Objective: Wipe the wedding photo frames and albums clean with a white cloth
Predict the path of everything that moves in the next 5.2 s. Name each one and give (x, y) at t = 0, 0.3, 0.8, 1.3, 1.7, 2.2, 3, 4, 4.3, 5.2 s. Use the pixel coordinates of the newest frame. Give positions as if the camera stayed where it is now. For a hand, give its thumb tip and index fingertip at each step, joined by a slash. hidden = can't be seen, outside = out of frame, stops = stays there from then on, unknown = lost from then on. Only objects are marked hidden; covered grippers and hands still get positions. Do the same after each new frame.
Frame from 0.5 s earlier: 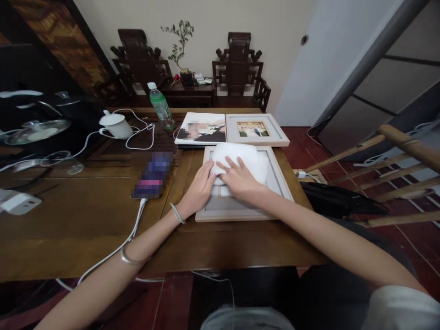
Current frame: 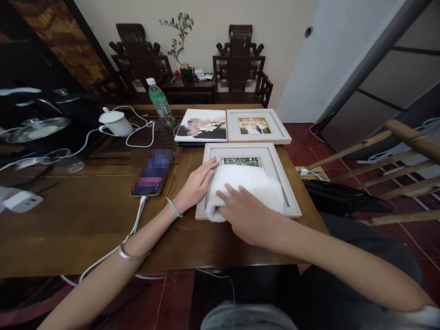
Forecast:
white folded cloth: (245, 191) (238, 195) (304, 197) (258, 191) (296, 178) (237, 144) (267, 160) (280, 158) (260, 159) (299, 191)
left hand: (212, 171)/(220, 164) (211, 173)/(218, 165) (210, 175)/(218, 165) (213, 176)/(221, 166) (211, 178)/(221, 167) (210, 179)/(222, 168) (217, 174)/(220, 161) (218, 177)/(221, 166) (219, 178)/(223, 166) (204, 179)/(209, 180)
right hand: (231, 214)/(223, 213) (212, 217)/(212, 217) (278, 218)/(266, 212) (246, 216)/(235, 212) (298, 199)/(278, 196) (233, 160)/(222, 159) (260, 176)/(243, 170) (281, 177)/(260, 171) (254, 178)/(238, 173) (321, 222)/(293, 221)

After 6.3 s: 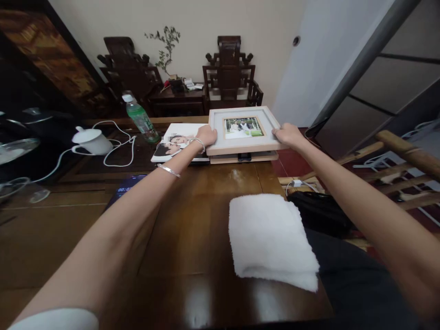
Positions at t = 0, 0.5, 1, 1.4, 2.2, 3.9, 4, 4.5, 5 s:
white folded cloth: (271, 238) (271, 238) (271, 238) (271, 238) (268, 234) (329, 197) (313, 203) (245, 226) (252, 206)
white album with close-up couple portrait: (182, 142) (182, 142) (182, 142) (184, 145) (179, 147) (176, 281) (187, 276) (200, 239) (207, 216)
right hand: (272, 130)/(277, 132) (268, 138)/(271, 138) (271, 137)/(275, 135) (268, 259)/(257, 246) (246, 259)/(241, 257) (340, 203)/(347, 177) unknown

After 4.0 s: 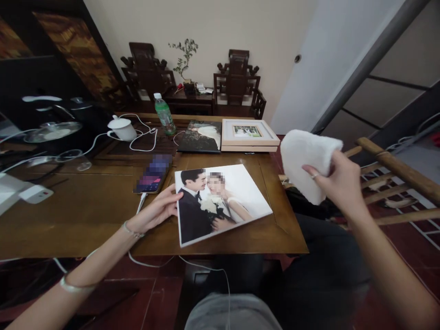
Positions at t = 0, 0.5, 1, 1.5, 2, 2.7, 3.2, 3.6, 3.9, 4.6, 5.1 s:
white folded cloth: (299, 176) (250, 194) (255, 183) (254, 183) (253, 169) (260, 196) (252, 158) (256, 179) (260, 196) (246, 183) (237, 169)
white album with close-up couple portrait: (219, 200) (221, 190) (225, 181) (227, 180) stops
left hand: (185, 197)/(189, 185) (197, 182)/(193, 182) (203, 176)/(198, 171) (214, 179)/(213, 168) (214, 181)/(215, 167) (214, 181)/(215, 168) (214, 181)/(216, 167) (214, 180)/(214, 168) (213, 180)/(214, 168) (210, 178)/(212, 166) (210, 178)/(210, 166)

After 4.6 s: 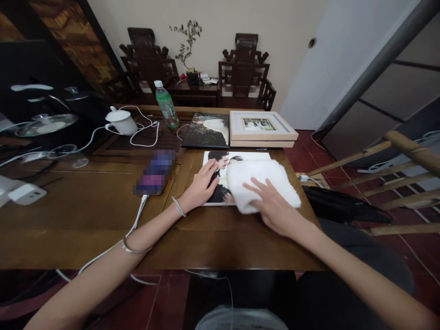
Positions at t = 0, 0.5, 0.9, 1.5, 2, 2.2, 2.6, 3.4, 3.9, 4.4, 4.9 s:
white folded cloth: (261, 184) (251, 168) (249, 169) (249, 174) (236, 193) (259, 194) (235, 153) (282, 199) (271, 158) (282, 201) (267, 158)
left hand: (219, 178)/(221, 164) (219, 178)/(219, 164) (217, 177)/(219, 163) (217, 177)/(219, 164) (210, 168)/(214, 155) (219, 176)/(219, 162) (220, 177)/(221, 164) stops
right hand: (266, 208)/(247, 206) (250, 180)/(235, 178) (246, 180)/(230, 175) (248, 189)/(229, 184) (233, 216)/(220, 217) (263, 216)/(242, 216) (233, 163)/(218, 161) (294, 225)/(272, 225) (275, 172)/(258, 169) (292, 226)/(270, 227) (276, 173)/(257, 169)

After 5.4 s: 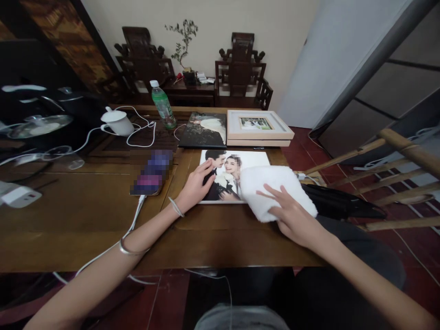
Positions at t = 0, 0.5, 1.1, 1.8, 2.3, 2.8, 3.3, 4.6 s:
white folded cloth: (276, 192) (264, 156) (279, 201) (263, 154) (275, 196) (263, 157) (271, 201) (248, 164)
right hand: (285, 216)/(265, 217) (271, 170)/(253, 167) (290, 223)/(266, 224) (269, 166)/(253, 165) (285, 217)/(261, 217) (268, 173)/(251, 168) (282, 223)/(259, 225) (250, 176)/(233, 176)

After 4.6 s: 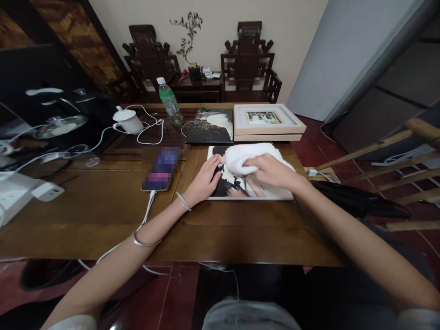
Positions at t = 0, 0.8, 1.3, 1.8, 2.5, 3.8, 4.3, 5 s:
white folded cloth: (256, 159) (258, 201) (244, 157) (259, 186) (233, 147) (268, 146) (292, 201) (266, 149)
left hand: (222, 172)/(224, 159) (222, 172)/(224, 159) (216, 164)/(219, 152) (223, 170)/(224, 157) stops
right hand: (259, 172)/(241, 172) (263, 226)/(240, 223) (237, 176)/(224, 169) (275, 205)/(254, 210) (235, 157)/(223, 161) (282, 161)/(265, 160) (310, 225)/(288, 232) (283, 164)/(268, 165)

